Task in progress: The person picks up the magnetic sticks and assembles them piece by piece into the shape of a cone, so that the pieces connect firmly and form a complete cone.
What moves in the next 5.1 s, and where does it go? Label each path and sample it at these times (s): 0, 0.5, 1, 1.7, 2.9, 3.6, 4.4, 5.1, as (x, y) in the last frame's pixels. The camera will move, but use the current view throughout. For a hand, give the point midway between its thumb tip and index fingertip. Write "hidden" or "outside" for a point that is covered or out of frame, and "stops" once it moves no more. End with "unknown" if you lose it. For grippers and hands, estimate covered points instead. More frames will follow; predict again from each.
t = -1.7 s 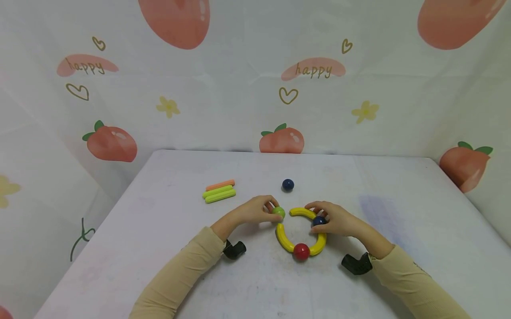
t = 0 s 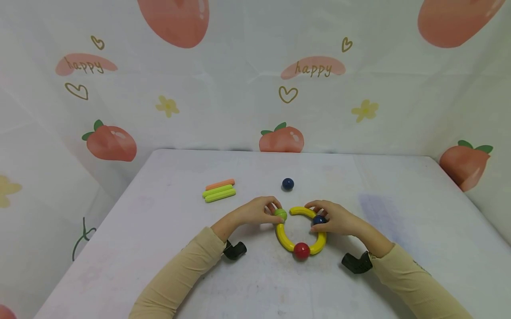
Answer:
green magnetic ball: (281, 214) (282, 217) (283, 217) (284, 216) (283, 206) stops
left hand: (280, 217) (282, 219) (283, 218) (283, 218) (280, 207) (281, 206) (257, 194) (231, 189)

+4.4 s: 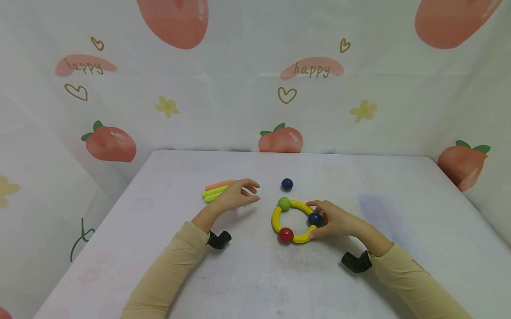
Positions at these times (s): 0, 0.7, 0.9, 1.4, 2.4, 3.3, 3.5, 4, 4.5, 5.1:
lime green magnetic stick: (215, 198) (215, 198) (215, 198) (225, 194) (228, 198) (257, 199) (264, 197) (278, 192) (285, 190) (285, 190)
left hand: (256, 195) (230, 190) (228, 190) (223, 193) (227, 195) (257, 196) (263, 194) (275, 190) (282, 189) (284, 188)

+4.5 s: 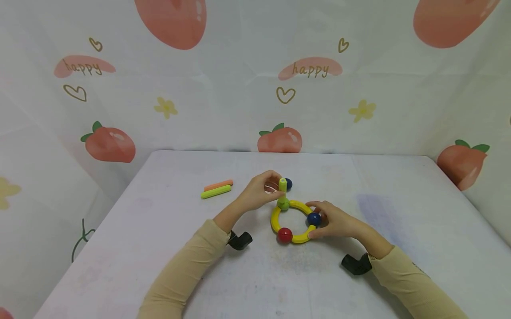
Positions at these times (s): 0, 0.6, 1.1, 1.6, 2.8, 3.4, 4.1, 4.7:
green magnetic ball: (283, 205) (283, 205) (284, 204) (285, 205) (297, 200) stops
lime green magnetic stick: (283, 191) (284, 190) (285, 190) (286, 190) (300, 185) stops
lime green magnetic stick: (216, 192) (216, 192) (216, 192) (216, 192) hidden (224, 190) (223, 193) (227, 193)
left hand: (281, 189) (283, 188) (283, 188) (284, 189) (242, 182) (225, 184) (222, 193) (230, 193)
right hand: (305, 221) (305, 221) (308, 225) (307, 227) (307, 231) (306, 232) (309, 230) (310, 229)

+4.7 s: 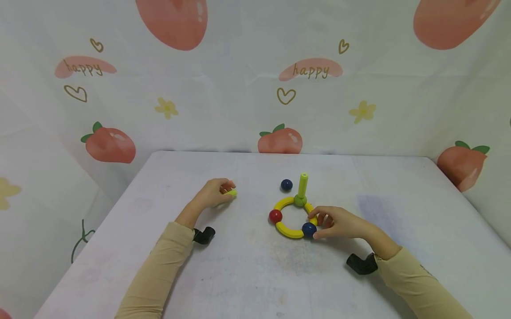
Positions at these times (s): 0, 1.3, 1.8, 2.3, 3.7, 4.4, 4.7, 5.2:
green magnetic ball: (300, 201) (300, 202) (301, 203) (301, 204) (302, 207) (302, 209) stops
lime green magnetic stick: (228, 194) (243, 198) (251, 198) (258, 196) (269, 194) stops
left hand: (230, 193) (251, 194) (256, 193) (259, 190) (269, 188) stops
right hand: (310, 230) (308, 231) (306, 232) (304, 234) (298, 235) (296, 238) (296, 238) (302, 226)

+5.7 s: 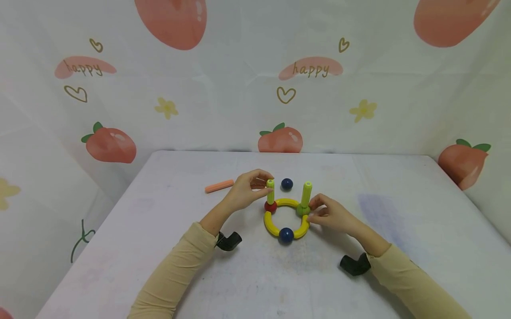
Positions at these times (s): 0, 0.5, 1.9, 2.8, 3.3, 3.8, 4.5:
lime green magnetic stick: (307, 194) (306, 194) (314, 201) stops
lime green magnetic stick: (271, 191) (270, 191) (280, 185) stops
orange magnetic stick: (220, 186) (220, 186) hidden (222, 185) (221, 187) (223, 187) (232, 188)
left hand: (270, 186) (269, 186) (235, 179) (221, 182) (216, 187) (218, 188) (228, 188)

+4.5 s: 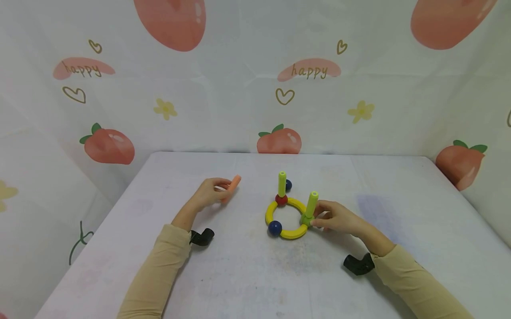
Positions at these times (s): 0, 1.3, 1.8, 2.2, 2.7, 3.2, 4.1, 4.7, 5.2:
green magnetic ball: (307, 220) (305, 221) (305, 221) (305, 221) (305, 221) (305, 221) (305, 221) (303, 221) (297, 223)
lime green magnetic stick: (311, 205) (310, 206) (310, 206) (310, 206) (310, 206) (311, 206) (310, 205) (307, 206) (300, 207)
orange magnetic stick: (231, 189) (252, 194) (261, 198) (266, 204) (271, 208) (273, 209) (274, 211) (270, 208) (263, 203)
left hand: (227, 189) (250, 195) (260, 200) (266, 205) (272, 210) (273, 212) (273, 223) (268, 222) (259, 218)

